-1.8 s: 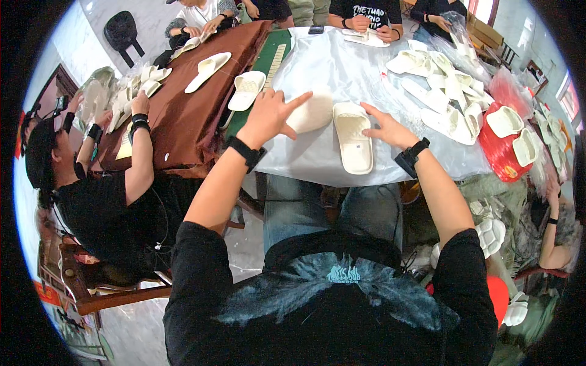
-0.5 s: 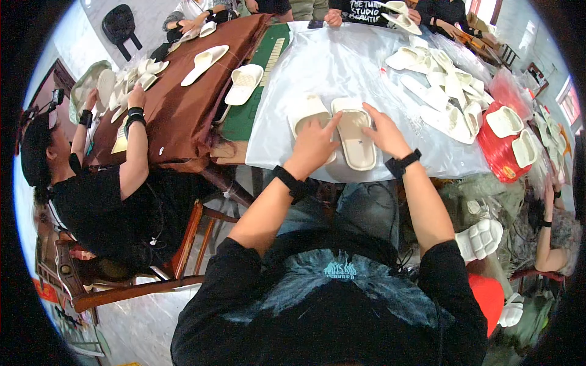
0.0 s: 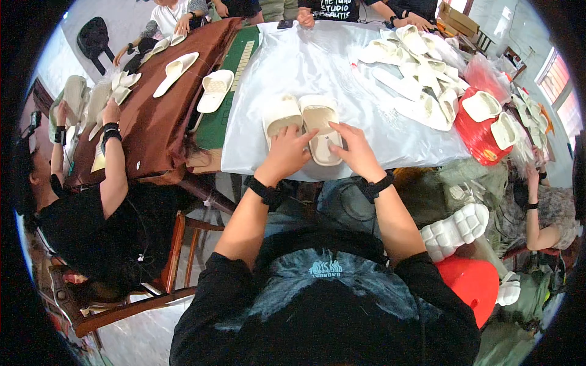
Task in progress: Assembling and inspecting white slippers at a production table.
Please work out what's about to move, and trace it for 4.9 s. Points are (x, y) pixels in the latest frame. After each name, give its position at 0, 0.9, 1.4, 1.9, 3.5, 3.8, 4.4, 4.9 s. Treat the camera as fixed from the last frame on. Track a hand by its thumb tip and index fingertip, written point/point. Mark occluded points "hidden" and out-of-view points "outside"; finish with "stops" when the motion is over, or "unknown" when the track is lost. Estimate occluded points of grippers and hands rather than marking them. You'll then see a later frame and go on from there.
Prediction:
thin clear plastic fastener: hidden hidden (384, 83) (370, 97) (321, 175) (322, 168) (327, 163) (315, 143)
left hand: (305, 151)/(317, 129) (307, 153)/(315, 134) (318, 131)/(325, 116) (363, 105)/(360, 102) (303, 190)/(300, 187) (301, 177)/(297, 174) (308, 167)/(305, 165) (303, 150)/(299, 150)
right hand: (337, 148)/(336, 123) (374, 93)/(373, 93) (387, 78)/(387, 78) (376, 103)/(373, 103) (346, 174)/(342, 169) (347, 163)/(345, 159) (351, 164)/(348, 157) (334, 143)/(333, 138)

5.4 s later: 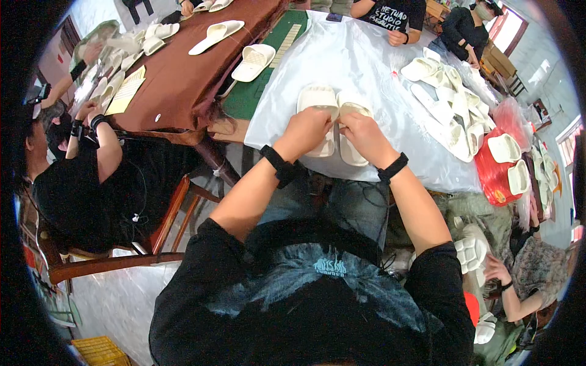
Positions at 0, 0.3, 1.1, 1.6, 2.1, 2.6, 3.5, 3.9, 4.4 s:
left hand: (331, 123)/(326, 123) (323, 123)/(322, 122) (299, 90)/(292, 95) (301, 92)/(297, 97) (300, 91)/(296, 91) (309, 79)/(307, 80) (351, 86)/(360, 86) (351, 87)/(361, 87) (353, 90)/(351, 89)
right hand: (345, 130)/(341, 122) (344, 128)/(343, 125) (377, 92)/(376, 91) (355, 94)/(366, 96) (361, 102)/(361, 101) (363, 129)/(361, 125) stops

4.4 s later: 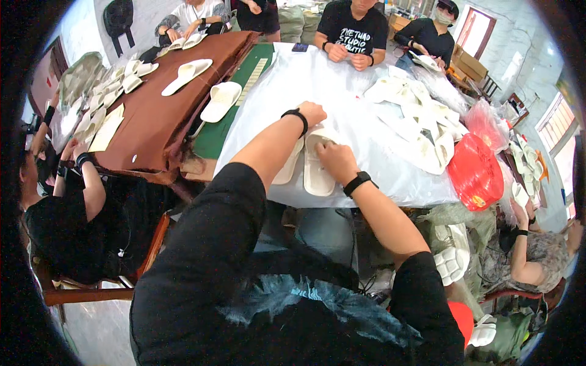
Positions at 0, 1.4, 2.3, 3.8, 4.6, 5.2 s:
white slide slipper: (320, 163) (308, 156) stops
left hand: (315, 120)/(314, 119) (303, 115)/(301, 113) (305, 120)/(304, 120) stops
right hand: (325, 155)/(323, 150) (311, 110)/(312, 113) (310, 115)/(311, 116) (309, 120)/(310, 122) stops

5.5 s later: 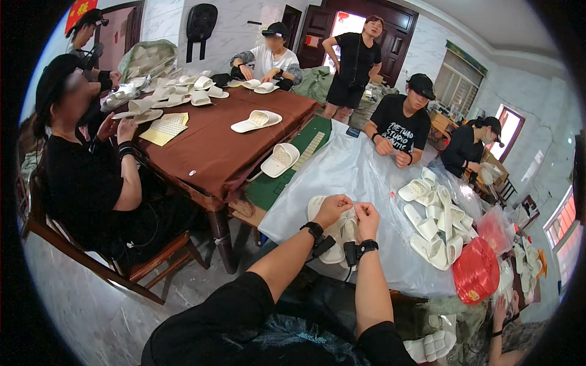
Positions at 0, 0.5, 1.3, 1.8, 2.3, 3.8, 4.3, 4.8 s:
white slide slipper: (325, 232) (325, 232) (325, 232) (325, 232) (325, 232) (325, 232) (332, 222) (423, 233)
white slide slipper: (349, 234) (349, 234) (349, 234) (349, 234) (349, 234) (349, 234) (360, 238) (442, 248)
right hand: (358, 205)/(358, 207) (358, 206)/(358, 206) (359, 206)/(360, 205) (356, 206)/(357, 205) (355, 206)/(357, 204) (371, 210)/(374, 203) (332, 232)/(339, 219) (430, 228)/(438, 225)

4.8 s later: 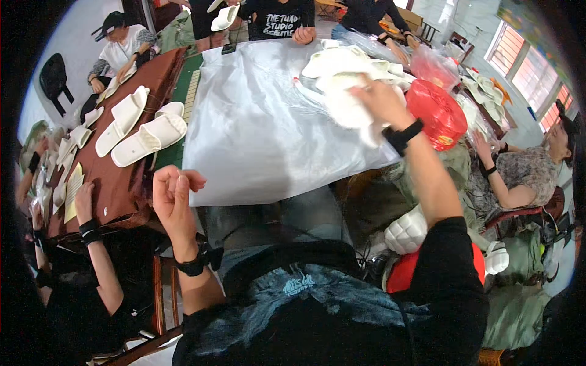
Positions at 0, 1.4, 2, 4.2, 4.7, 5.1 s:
white slide slipper: (346, 102) (428, 92) (428, 92) (428, 92) (428, 92) hidden
white slide slipper: (380, 108) (451, 115) (451, 115) (451, 115) (451, 115) hidden
white slide slipper: (122, 121) (122, 121) (122, 121) (236, 153) (236, 153) (247, 156)
white slide slipper: (149, 140) (149, 140) (150, 138) (292, 146) stops
left hand: (181, 175)/(181, 172) (240, 186)/(241, 184) (160, 143)/(166, 125) (233, 156)/(259, 154) (229, 150)/(217, 141) (233, 171)/(224, 150)
right hand: (353, 93)/(362, 85) (265, 206)/(261, 210) (285, 197)/(282, 207) (312, 162)/(304, 161) (309, 157)/(314, 158) (308, 161)/(314, 155)

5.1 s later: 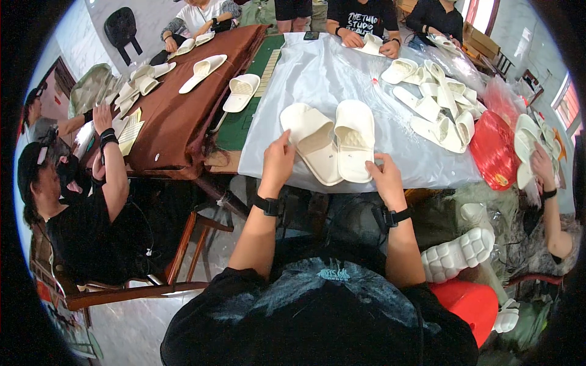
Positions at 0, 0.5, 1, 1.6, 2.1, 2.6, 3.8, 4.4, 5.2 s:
left hand: (294, 154)/(289, 132) (297, 136)/(304, 117) (330, 138)/(327, 117) (293, 157)/(302, 173) (313, 161)/(315, 176) (324, 149)/(323, 159) (324, 149)/(323, 159) (297, 117)/(291, 128) (309, 110)/(293, 102)
right hand: (369, 163)/(376, 158) (427, 136)/(414, 139) (379, 142)/(379, 149) (353, 190)/(351, 179) (350, 197)/(350, 190) (353, 188)/(354, 186) (348, 187)/(349, 183) (351, 150)/(354, 150) (341, 139)/(341, 138)

